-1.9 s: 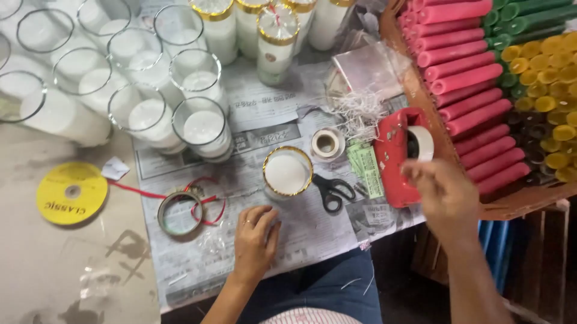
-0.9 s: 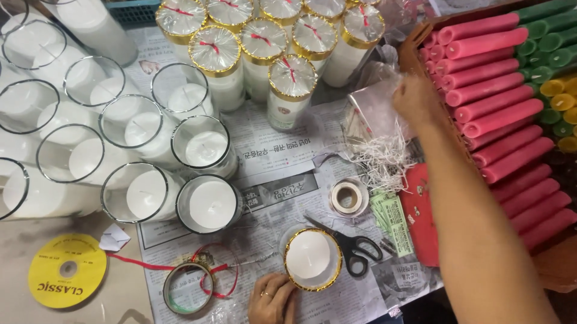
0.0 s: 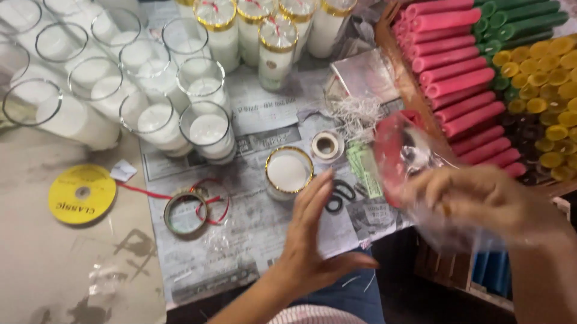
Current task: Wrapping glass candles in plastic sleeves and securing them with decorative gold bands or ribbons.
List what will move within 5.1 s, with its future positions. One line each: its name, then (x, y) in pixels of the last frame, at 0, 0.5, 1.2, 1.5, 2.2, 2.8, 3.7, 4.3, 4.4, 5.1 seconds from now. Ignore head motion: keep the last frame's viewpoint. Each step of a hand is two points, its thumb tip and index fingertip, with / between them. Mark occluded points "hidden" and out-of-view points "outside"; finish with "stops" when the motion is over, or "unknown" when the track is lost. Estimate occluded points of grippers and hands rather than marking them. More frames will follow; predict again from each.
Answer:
gold-rimmed glass candle: (288, 173) (288, 173) (288, 173) (288, 173) (288, 173) (288, 173) (279, 173) (343, 192) (325, 201) (296, 194)
clear plastic sleeve: (433, 189) (402, 234) (346, 240) (314, 254) (308, 274) (282, 272) (221, 224) (293, 212) (287, 225) (282, 218)
left hand: (374, 266)/(327, 188) (312, 235)/(314, 230) (272, 227)/(270, 232) (286, 236)/(268, 243) (314, 282)/(311, 283) (293, 230)/(264, 244) (179, 231)/(194, 217) (279, 218)/(287, 196) (284, 215)/(287, 197) (280, 207)/(289, 172)
right hand: (445, 212)/(429, 218) (507, 223)/(462, 209) (439, 221)/(374, 206) (367, 246)/(365, 235) (317, 258)/(322, 251) (282, 312)/(294, 309) (264, 201)/(262, 144) (357, 205)/(386, 180) (339, 219)/(367, 192) (278, 210)/(295, 165)

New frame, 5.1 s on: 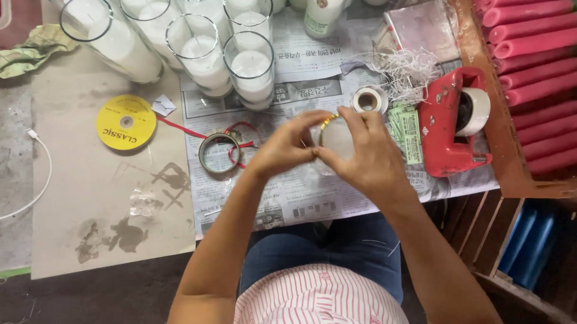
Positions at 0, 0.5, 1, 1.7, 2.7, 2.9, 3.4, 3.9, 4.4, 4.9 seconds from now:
gold-rimmed glass candle: (335, 142) (335, 142) (323, 130) (326, 113) (334, 136) (322, 142) (318, 158) stops
clear plastic sleeve: (320, 162) (332, 155) (331, 122) (331, 98) (325, 114) (312, 137) (298, 158) (300, 156) stops
left hand: (317, 154)/(332, 118) (307, 137)/(312, 127) (300, 111)/(298, 95) (424, 175)/(367, 144) (363, 58)/(341, 92) (270, 77)/(283, 95) (235, 133)/(243, 143) (259, 173)/(251, 148) (225, 166)/(226, 164) (237, 145)/(228, 153)
right hand: (317, 153)/(339, 109) (357, 139)/(350, 139) (394, 101)/(389, 102) (522, 113)/(520, 104) (360, 168)/(351, 166) (382, 161)/(376, 160) (379, 158)/(374, 159) (380, 157)/(375, 156) stops

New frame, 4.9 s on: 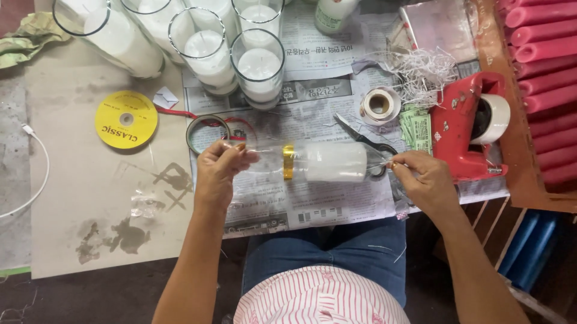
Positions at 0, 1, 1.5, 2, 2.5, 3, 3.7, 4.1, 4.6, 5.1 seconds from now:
piece of clear tape: hidden hidden hidden hidden hidden hidden hidden (499, 152) (438, 198) (352, 144)
left hand: (242, 149)/(233, 157) (304, 172)/(308, 141) (307, 153)/(299, 158) (305, 158)/(300, 162) (299, 157)/(288, 161) (296, 155)/(306, 157) (297, 178)/(301, 153) stops
right hand: (394, 165)/(387, 165) (358, 172)/(360, 144) (367, 157)/(364, 152) (362, 162)/(362, 159) (364, 161)/(370, 162) (368, 159)/(373, 161) (500, 164)/(495, 163) (505, 162)/(503, 166) (450, 194)/(449, 195) (355, 150)/(353, 142)

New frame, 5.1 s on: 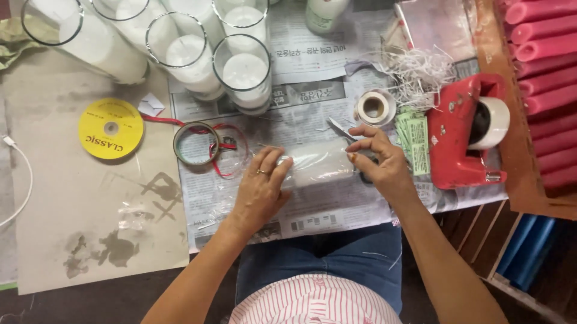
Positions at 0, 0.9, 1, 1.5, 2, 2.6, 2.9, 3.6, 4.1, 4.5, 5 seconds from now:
gold-rimmed glass candle: (314, 165) (314, 165) (315, 167) (320, 163) (320, 162) (311, 172) (313, 170) (343, 164) (342, 161) (347, 166) (346, 164)
clear plastic sleeve: (304, 167) (302, 167) (304, 169) (309, 165) (308, 165) (296, 178) (302, 173) (338, 170) (342, 161) (345, 170) (346, 166)
piece of clear tape: hidden hidden hidden (506, 169) (415, 201) (295, 161) (293, 151) hidden hidden hidden hidden
left hand: (287, 187)/(290, 160) (287, 190)/(283, 163) (291, 188)/(284, 163) (296, 188)/(287, 159) (299, 186)/(287, 158) (304, 186)/(284, 156) (303, 186)/(278, 151) (348, 166)/(329, 143) (327, 181)/(324, 138) (352, 151)/(358, 128) (341, 160)/(357, 151)
right hand: (349, 158)/(348, 151) (515, 162)/(509, 159) (500, 171)/(497, 167) (514, 184)/(513, 179) (428, 200)/(424, 200) (293, 169)/(297, 155) (288, 145)/(296, 132) (328, 183)/(331, 175) (320, 176)/(352, 151) (343, 189)/(358, 164) (346, 174)/(348, 166)

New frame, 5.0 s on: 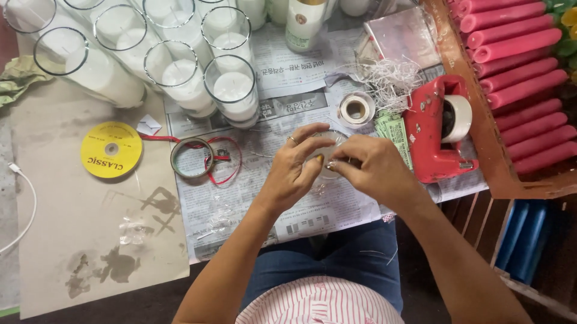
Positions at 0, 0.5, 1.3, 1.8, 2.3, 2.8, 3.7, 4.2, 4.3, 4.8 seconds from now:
piece of clear tape: hidden hidden (459, 190) (357, 157) (330, 143) hidden hidden hidden hidden hidden
piece of clear tape: hidden hidden hidden hidden hidden hidden (442, 184) (444, 189) (424, 191) (341, 151)
left hand: (321, 154)/(335, 145) (336, 159)/(333, 146) (335, 156)/(330, 147) (331, 153)/(328, 147) (322, 155)/(322, 151) (323, 156)/(322, 152) (326, 154)/(326, 151) (325, 154)/(325, 151) (325, 154)/(324, 151) (299, 151)/(299, 135)
right hand: (328, 168)/(328, 160) (416, 141)/(415, 133) (469, 186)/(468, 183) (361, 177)/(359, 168) (326, 159)/(336, 141) (454, 128)/(454, 124) (452, 182)/(447, 186) (460, 173)/(460, 173) (433, 182)/(434, 179) (353, 164)/(343, 160)

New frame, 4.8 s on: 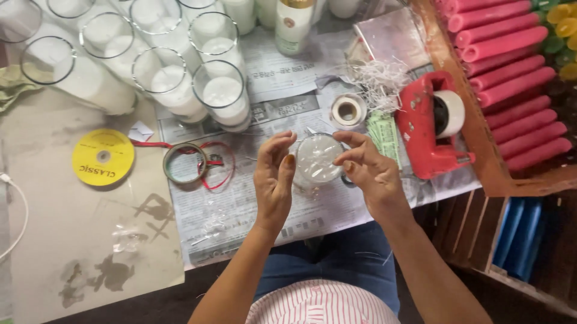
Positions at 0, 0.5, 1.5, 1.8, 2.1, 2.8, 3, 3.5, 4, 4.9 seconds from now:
gold-rimmed glass candle: (318, 161) (316, 160) (318, 159) (319, 156) (319, 158) (320, 159) (320, 161) (308, 182) (304, 169) (315, 181)
clear plastic sleeve: (318, 163) (309, 161) (319, 165) (314, 162) (312, 152) (315, 156) (318, 154) (324, 175) (319, 161) (332, 181)
left hand: (290, 155)/(289, 139) (312, 195)/(321, 203) (328, 182)/(308, 128) (321, 176)/(315, 129) (325, 161)/(322, 134) (320, 165)/(305, 119) (331, 158)/(330, 138) (336, 157)/(334, 156) (265, 121)/(269, 115) (268, 161)/(264, 142)
right hand: (344, 166)/(335, 162) (314, 165)/(317, 122) (310, 186)/(338, 126) (322, 177)/(331, 123) (327, 155)/(324, 129) (374, 180)/(373, 158) (322, 190)/(334, 121) (290, 164)/(297, 150) (295, 147)/(276, 141) (382, 111)/(375, 103)

